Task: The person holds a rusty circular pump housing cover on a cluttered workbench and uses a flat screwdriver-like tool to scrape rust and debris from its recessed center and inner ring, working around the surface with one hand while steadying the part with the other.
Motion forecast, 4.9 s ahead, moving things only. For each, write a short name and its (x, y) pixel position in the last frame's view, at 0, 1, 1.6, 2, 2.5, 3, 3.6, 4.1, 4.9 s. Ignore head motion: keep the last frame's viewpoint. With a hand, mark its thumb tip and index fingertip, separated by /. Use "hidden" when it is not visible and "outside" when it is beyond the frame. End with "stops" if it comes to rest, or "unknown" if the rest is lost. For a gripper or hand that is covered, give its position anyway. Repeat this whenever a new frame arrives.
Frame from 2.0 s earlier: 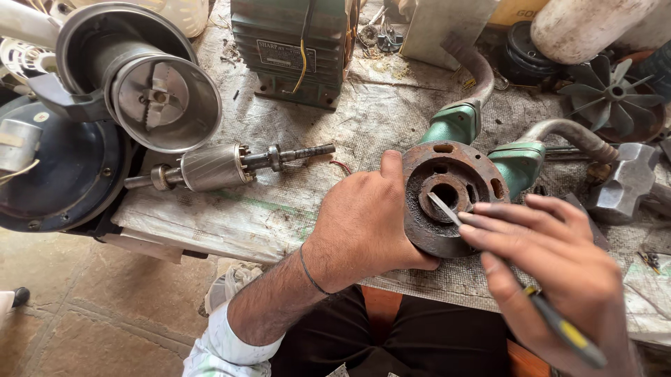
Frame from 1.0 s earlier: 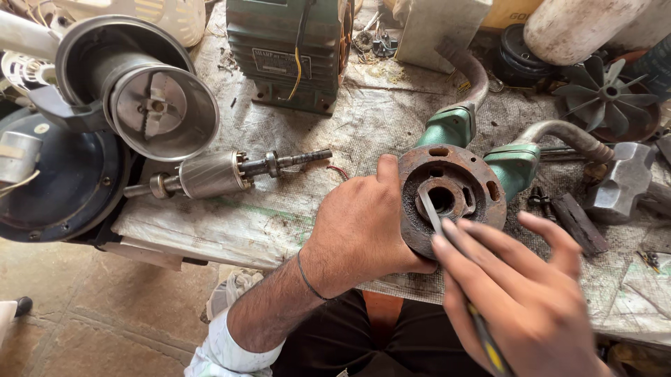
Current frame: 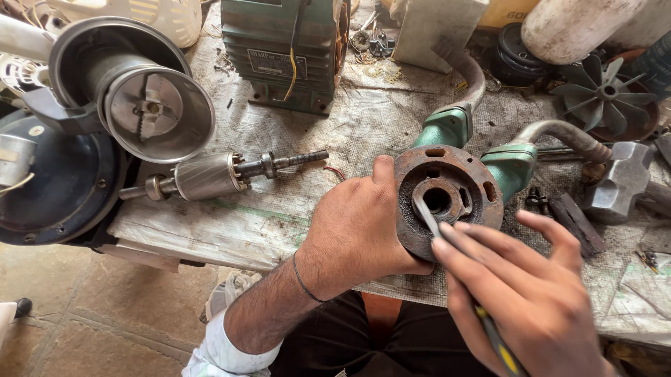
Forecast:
flat metal file with gray and yellow handle: (470, 293) (467, 291) (458, 299) (462, 293) (460, 284) (539, 288) (523, 285) (501, 277) (533, 275)
right hand: (461, 282)/(446, 248) (449, 270)/(436, 242) (443, 274)/(432, 240) (450, 270)/(440, 243) (450, 260)/(440, 227) (516, 277)/(496, 236) (509, 286)/(488, 243) (489, 270)/(472, 227) (497, 256)/(476, 216)

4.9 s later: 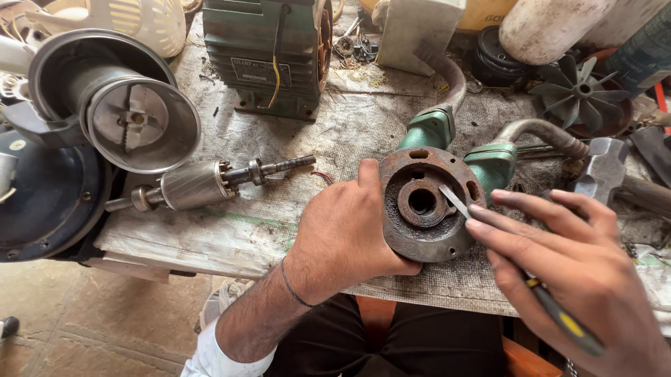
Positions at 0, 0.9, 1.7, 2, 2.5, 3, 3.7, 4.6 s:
flat metal file with gray and yellow handle: (520, 270) (532, 263) (526, 268) (528, 288) (503, 293) (516, 291) (473, 279) (466, 262)
right hand: (485, 254)/(463, 214) (485, 245)/(451, 197) (509, 267)/(486, 228) (513, 277)/(492, 242) (477, 278)/(456, 242) (492, 277)/(471, 240) (453, 272)/(437, 231) (454, 256)/(447, 220)

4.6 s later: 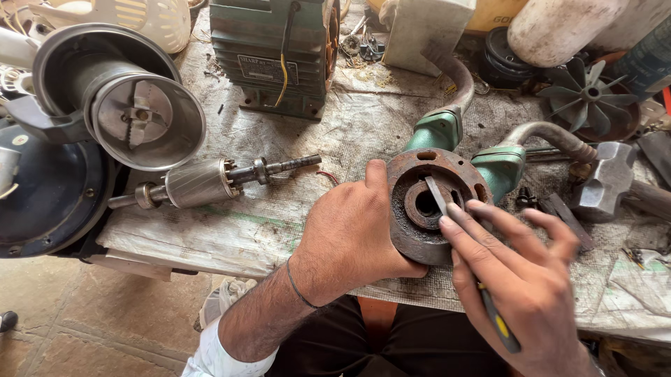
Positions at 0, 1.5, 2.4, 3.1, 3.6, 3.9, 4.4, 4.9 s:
flat metal file with gray and yellow handle: (471, 264) (494, 293) (493, 294) (506, 318) (495, 313) (495, 296) (506, 299) (504, 290)
right hand: (458, 258)/(451, 221) (480, 275)/(469, 240) (480, 271)/(479, 240) (486, 292)/(476, 259) (474, 283)/(466, 250) (477, 282)/(470, 247) (481, 274)/(467, 238) (486, 276)/(473, 240)

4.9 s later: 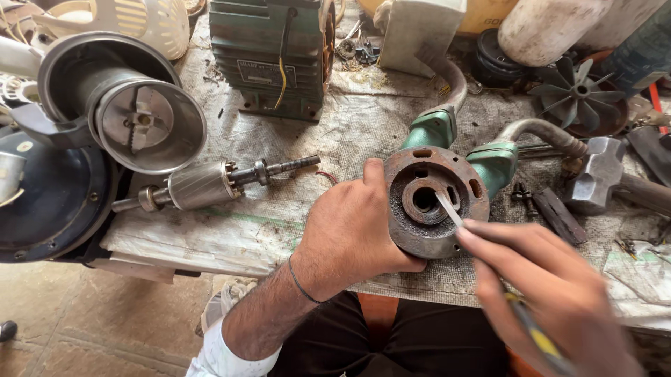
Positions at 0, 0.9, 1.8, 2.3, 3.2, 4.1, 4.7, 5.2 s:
flat metal file with gray and yellow handle: (501, 285) (498, 285) (493, 273) (500, 267) (542, 302) (515, 300) (483, 280) (496, 308)
right hand: (484, 272)/(470, 236) (481, 270)/(469, 236) (481, 267)/(466, 230) (482, 259)/(467, 222) (511, 291)/(478, 261) (484, 288)/(455, 253) (454, 257)/(438, 221) (469, 304)/(453, 267)

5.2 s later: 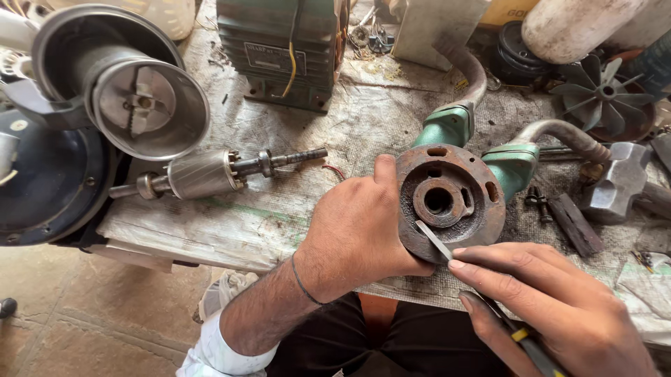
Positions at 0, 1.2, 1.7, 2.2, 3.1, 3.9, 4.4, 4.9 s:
flat metal file with gray and yellow handle: (501, 314) (503, 301) (507, 297) (494, 293) (500, 307) (470, 288) (460, 292) (464, 303)
right hand: (473, 307)/(459, 269) (475, 296)/(459, 260) (477, 283)/(465, 254) (468, 281)/(454, 252) (468, 291)/(448, 257) (450, 276)/(436, 239) (447, 275)/(441, 244) (439, 267)/(433, 242)

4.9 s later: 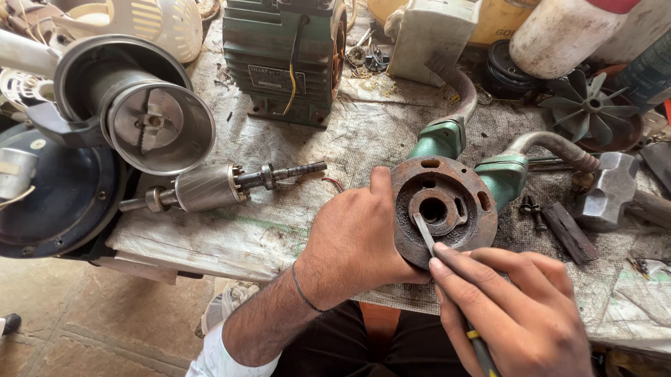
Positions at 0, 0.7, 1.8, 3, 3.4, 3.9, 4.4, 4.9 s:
flat metal file with gray and yellow handle: (463, 312) (450, 308) (498, 308) (552, 215) (571, 201) (571, 191) (555, 197) (533, 210)
right hand: (438, 276)/(431, 251) (433, 275)/(431, 248) (472, 298)/(469, 259) (527, 219)/(535, 197) (535, 202)/(555, 183) (533, 193)/(564, 178) (525, 199)/(557, 185) (512, 216)/(535, 207)

